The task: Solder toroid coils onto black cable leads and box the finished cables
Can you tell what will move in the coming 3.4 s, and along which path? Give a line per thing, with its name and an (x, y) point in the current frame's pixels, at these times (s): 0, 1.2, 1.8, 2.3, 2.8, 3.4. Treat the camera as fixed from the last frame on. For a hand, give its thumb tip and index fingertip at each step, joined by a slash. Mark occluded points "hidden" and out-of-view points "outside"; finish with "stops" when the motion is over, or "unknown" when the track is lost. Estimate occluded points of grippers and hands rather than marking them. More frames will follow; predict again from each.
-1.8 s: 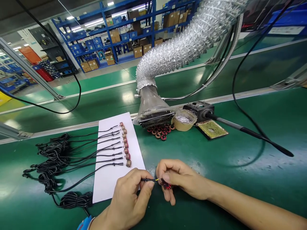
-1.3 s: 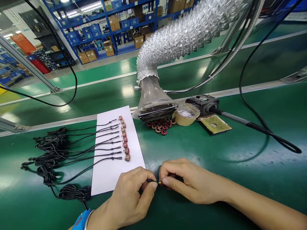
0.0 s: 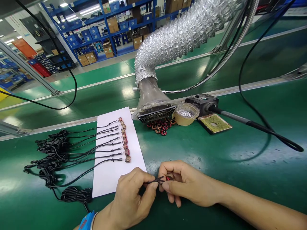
black cable with toroid coil: (154, 181) (158, 178) (159, 179) (158, 184) (111, 216) (84, 178)
left hand: (153, 182)/(155, 185) (153, 181)/(156, 181) (153, 182)/(157, 182) (156, 197)/(150, 186) (54, 224)/(70, 211) (52, 171)/(61, 159)
right hand: (157, 189)/(163, 187) (162, 177)/(167, 177) (164, 180)/(160, 180) (171, 183)/(162, 183) (153, 180)/(149, 178) (119, 170)/(119, 170)

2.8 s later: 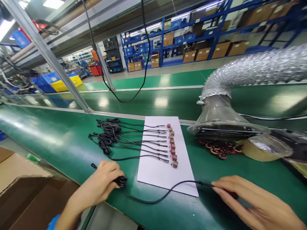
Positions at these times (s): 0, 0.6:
black cable with toroid coil: (161, 199) (134, 157)
left hand: (112, 178)/(122, 175) (112, 141)/(118, 135)
right hand: (215, 192)/(210, 187) (166, 165)/(165, 166)

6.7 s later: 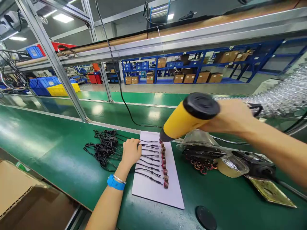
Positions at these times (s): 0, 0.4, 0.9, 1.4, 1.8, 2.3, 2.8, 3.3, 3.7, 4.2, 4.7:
yellow and black heat gun: hidden (168, 112) (160, 112) (155, 112) (154, 113) (157, 113) (154, 116) (155, 116) (153, 115) (154, 117) (155, 117)

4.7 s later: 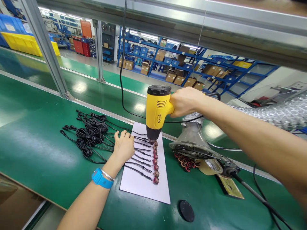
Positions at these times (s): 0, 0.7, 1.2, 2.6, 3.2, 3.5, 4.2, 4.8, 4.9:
yellow and black heat gun: (158, 109) (157, 110) (159, 112) (157, 113) (158, 116) (156, 119) (157, 123) stops
right hand: (171, 113)/(174, 107) (170, 115)/(174, 109) (172, 115)/(175, 110) (171, 118)/(173, 112) (169, 121)/(171, 114) (169, 122)/(170, 115) (170, 125)/(172, 119) stops

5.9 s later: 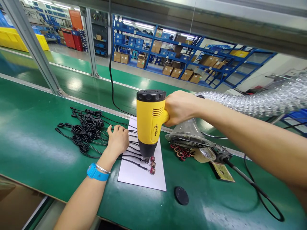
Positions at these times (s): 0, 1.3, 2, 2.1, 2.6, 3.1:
yellow and black heat gun: (151, 120) (146, 128) (151, 125) (149, 129) (153, 122) (157, 112)
left hand: (127, 135)/(129, 135) (121, 131)/(123, 131) (120, 130)/(122, 130) stops
right hand: (165, 119)/(165, 114) (164, 125)/(165, 120) (168, 125)/(167, 120) (167, 126)/(167, 121) (168, 121)/(166, 116) (170, 117)/(170, 110)

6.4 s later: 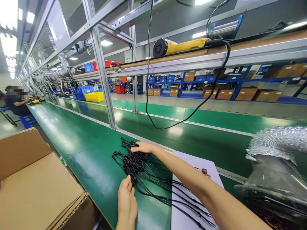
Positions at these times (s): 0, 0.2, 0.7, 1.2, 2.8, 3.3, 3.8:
bunch of black cables with toroid coils: (141, 167) (137, 170) (138, 161) (145, 156) (165, 126) (160, 122) (176, 126)
left hand: (127, 175)/(128, 171) (127, 163)/(133, 160) (137, 155)/(136, 152) (129, 148)/(134, 142) unknown
right hand: (135, 148)/(135, 145) (133, 160)/(134, 154) (133, 169)/(131, 144) (160, 190)/(158, 188) (173, 135)/(174, 132) (171, 163)/(171, 160) outside

